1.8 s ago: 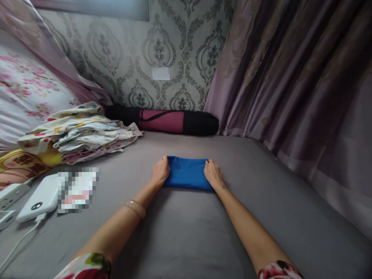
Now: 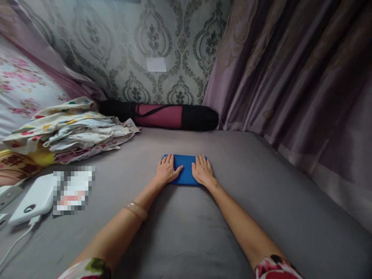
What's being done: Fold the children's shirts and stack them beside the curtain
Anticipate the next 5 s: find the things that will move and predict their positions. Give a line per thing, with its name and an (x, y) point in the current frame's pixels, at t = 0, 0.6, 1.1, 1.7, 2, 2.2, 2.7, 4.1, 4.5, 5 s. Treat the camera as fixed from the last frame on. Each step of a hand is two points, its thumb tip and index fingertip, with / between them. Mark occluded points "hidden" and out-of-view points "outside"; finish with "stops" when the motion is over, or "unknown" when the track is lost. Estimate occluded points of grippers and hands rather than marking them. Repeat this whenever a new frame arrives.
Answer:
left hand: (182, 166)/(173, 155) (177, 165)/(170, 157) (173, 166)/(168, 158) (168, 165)/(167, 159) (167, 165)/(167, 158) (167, 165)/(167, 158) (157, 164)/(163, 156) (171, 167)/(171, 160) stops
right hand: (193, 164)/(196, 156) (195, 164)/(199, 156) (195, 165)/(199, 157) (188, 164)/(193, 157) (177, 164)/(181, 156) (177, 166)/(181, 157) (166, 165)/(171, 156) (173, 166)/(176, 157) (181, 162)/(183, 155) (194, 163)/(197, 157)

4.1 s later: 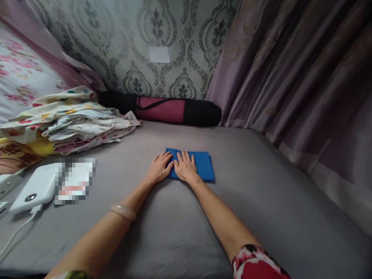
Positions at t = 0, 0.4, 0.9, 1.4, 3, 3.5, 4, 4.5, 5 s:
blue children's T-shirt: (189, 166) (189, 166) (189, 166) (189, 166) (185, 166) (187, 164) (192, 143) (186, 164) (184, 163)
left hand: (173, 162)/(173, 155) (173, 163)/(173, 155) (172, 163)/(172, 155) (189, 168)/(183, 158) (175, 155)/(173, 152) (176, 152)/(175, 149) (171, 141)/(175, 138) (167, 153)/(171, 151) (186, 160)/(184, 152)
right hand: (175, 160)/(178, 152) (183, 157)/(185, 150) (196, 158)/(198, 153) (195, 162)/(199, 154) (206, 156)/(207, 153) (209, 156)/(207, 149) (219, 150)/(212, 144) (214, 154)/(204, 152) (190, 162)/(189, 154)

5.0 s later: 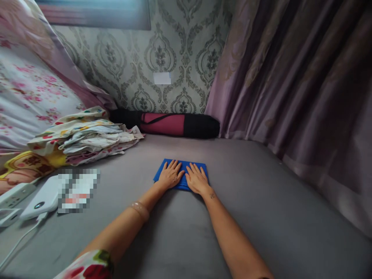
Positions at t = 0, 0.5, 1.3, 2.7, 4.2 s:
left hand: (183, 171)/(182, 164) (180, 169)/(180, 163) (178, 170)/(174, 161) (154, 169)/(160, 161) (167, 170)/(169, 164)
right hand: (187, 174)/(187, 166) (185, 171)/(184, 163) (189, 171)/(191, 162) (177, 167)/(182, 160) (182, 167)/(185, 160)

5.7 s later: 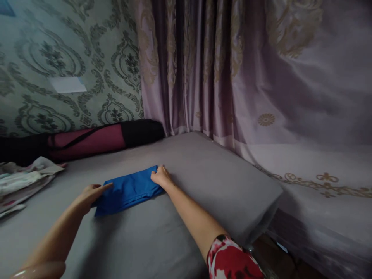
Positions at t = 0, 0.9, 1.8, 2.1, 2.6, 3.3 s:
blue children's T-shirt: (129, 191) (195, 171) (224, 157) stops
right hand: (153, 174)/(157, 169) (209, 165)/(204, 160) (236, 155)/(229, 151) (236, 155)/(232, 151) (226, 155)/(227, 151) (205, 159)/(203, 159)

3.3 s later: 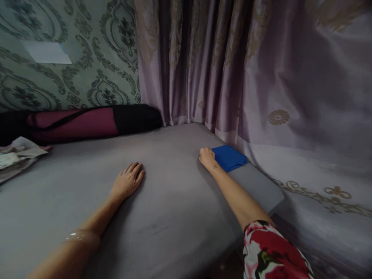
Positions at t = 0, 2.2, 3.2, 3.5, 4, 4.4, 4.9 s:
right hand: (203, 155)/(201, 154) (164, 164)/(168, 160) (118, 186)/(123, 175) stops

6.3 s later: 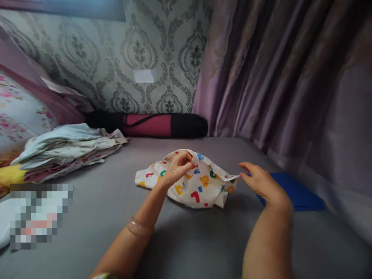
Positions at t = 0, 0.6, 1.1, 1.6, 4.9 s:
white collared shirt with colorful letters: (192, 181) (186, 181) (187, 181) (183, 179) (170, 155)
left hand: (196, 164)/(191, 164) (196, 163)/(197, 162) (166, 166)/(173, 156) (162, 159)/(161, 162) (118, 84)/(122, 82)
right hand: (240, 171)/(235, 165) (205, 160)/(197, 156) (206, 158)/(198, 156) (203, 162)/(199, 160) (206, 89)/(202, 90)

